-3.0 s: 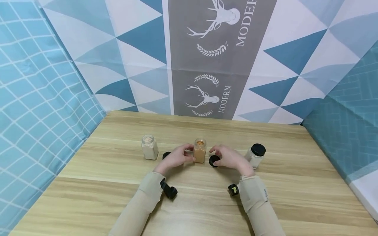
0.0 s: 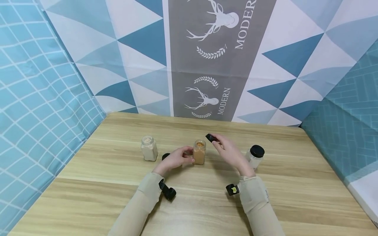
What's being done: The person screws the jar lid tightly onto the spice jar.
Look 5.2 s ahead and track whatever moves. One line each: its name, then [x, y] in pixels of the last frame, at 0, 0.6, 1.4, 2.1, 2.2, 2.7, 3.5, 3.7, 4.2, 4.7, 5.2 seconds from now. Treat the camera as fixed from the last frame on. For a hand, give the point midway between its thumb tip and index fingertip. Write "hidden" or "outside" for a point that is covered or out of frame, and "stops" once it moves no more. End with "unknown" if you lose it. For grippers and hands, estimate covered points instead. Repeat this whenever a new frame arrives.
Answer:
black jar lid: [211, 138] [204, 136] [201, 139] [200, 142] stops
right hand: [208, 138] [201, 136] [198, 139] [197, 142] [197, 142] [196, 144] [197, 143] [197, 143] [198, 144] [201, 142] [200, 140]

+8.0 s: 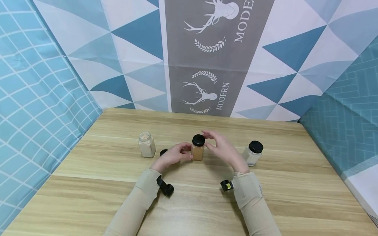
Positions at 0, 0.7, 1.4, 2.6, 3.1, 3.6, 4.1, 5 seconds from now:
black jar lid: [198, 140] [198, 139] [198, 139] [198, 140] [198, 139] [198, 140] [200, 140] [206, 144]
left hand: [190, 152] [190, 152] [191, 152] [190, 152] [191, 151] [191, 152] [192, 152] [197, 155]
right hand: [199, 138] [200, 138] [198, 139] [197, 139] [195, 140] [195, 141] [200, 145] [203, 146]

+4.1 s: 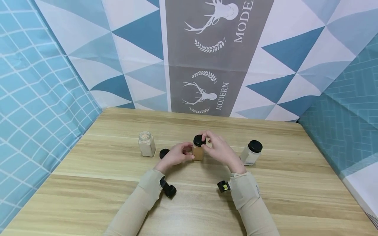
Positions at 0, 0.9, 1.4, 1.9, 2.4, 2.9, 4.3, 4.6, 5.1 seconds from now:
left hand: [192, 152] [197, 154] [194, 154] [188, 154] [184, 151] [181, 146] [142, 127] [142, 137] [141, 145]
right hand: [200, 144] [202, 145] [196, 142] [193, 143] [189, 140] [186, 146] [167, 156] [164, 153] [155, 154]

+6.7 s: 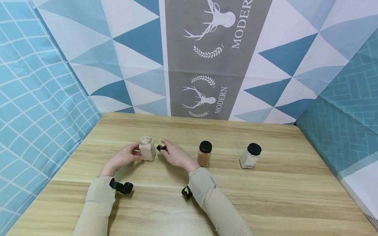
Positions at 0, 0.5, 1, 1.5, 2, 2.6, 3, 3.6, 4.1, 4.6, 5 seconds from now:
black jar lid: [161, 148] [159, 139] [153, 135] [148, 136] [145, 139] stops
right hand: [156, 146] [154, 139] [148, 134] [143, 136] [139, 139] [137, 140] [137, 140] [140, 139] [144, 139] [142, 142] [137, 141]

